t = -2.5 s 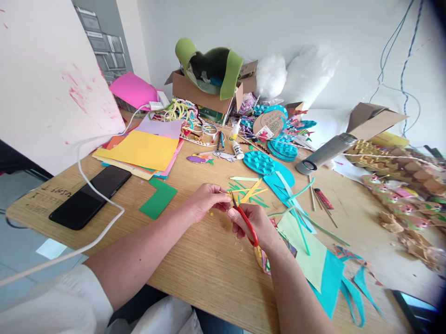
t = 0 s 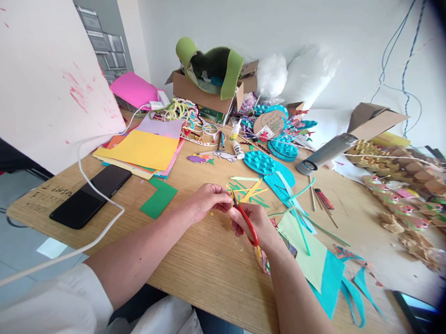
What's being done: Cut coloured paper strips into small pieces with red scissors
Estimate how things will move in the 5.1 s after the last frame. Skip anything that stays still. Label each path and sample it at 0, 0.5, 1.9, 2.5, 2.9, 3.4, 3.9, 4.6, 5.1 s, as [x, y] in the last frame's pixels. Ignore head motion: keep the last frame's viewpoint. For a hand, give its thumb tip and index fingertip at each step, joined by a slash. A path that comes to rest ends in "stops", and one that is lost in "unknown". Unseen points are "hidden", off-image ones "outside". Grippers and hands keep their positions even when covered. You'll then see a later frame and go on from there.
small yellow paper piece: [231, 194] [231, 195] [232, 196] [232, 197] [232, 197] [232, 197] [232, 197] [230, 197] [208, 201]
left hand: [233, 201]/[230, 202] [233, 200]/[230, 200] [233, 198]/[230, 199] [234, 199]/[231, 201] [235, 200]/[231, 201] [233, 199]/[230, 200] [233, 198]/[230, 199] [233, 198]/[231, 199] [205, 201]/[204, 204]
right hand: [224, 213]/[234, 223] [224, 212]/[234, 223] [224, 213]/[237, 225] [223, 213]/[237, 225] [223, 212]/[237, 224] [224, 214]/[237, 225] [223, 213]/[236, 224] [224, 214]/[239, 224] [230, 205]/[241, 220]

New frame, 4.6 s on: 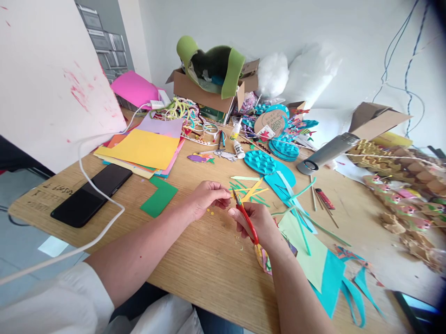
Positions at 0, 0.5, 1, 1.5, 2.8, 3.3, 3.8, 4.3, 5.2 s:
red scissors: [246, 218] [251, 213] [244, 216] [231, 223] [257, 217] [252, 205] [255, 206] [262, 211] [240, 220]
small yellow paper piece: [230, 197] [208, 200] hidden hidden hidden hidden hidden hidden hidden
yellow paper strip: hidden hidden hidden hidden [239, 201] [235, 195] [237, 198] [232, 195] [231, 191]
left hand: [233, 197]/[231, 199] [205, 200]/[205, 203] [228, 199]/[232, 177] [231, 206]/[237, 204] [244, 209]/[240, 216] [238, 195]/[238, 192] [241, 194]/[236, 201] [235, 192]/[231, 195] [234, 194]/[230, 193]
right hand: [224, 213]/[239, 223] [230, 204]/[242, 219] [226, 206]/[242, 219] [237, 214]/[239, 216] [233, 207]/[241, 219] [233, 202]/[239, 205] [240, 200]/[243, 202] [245, 198]/[249, 207] [224, 206]/[236, 221]

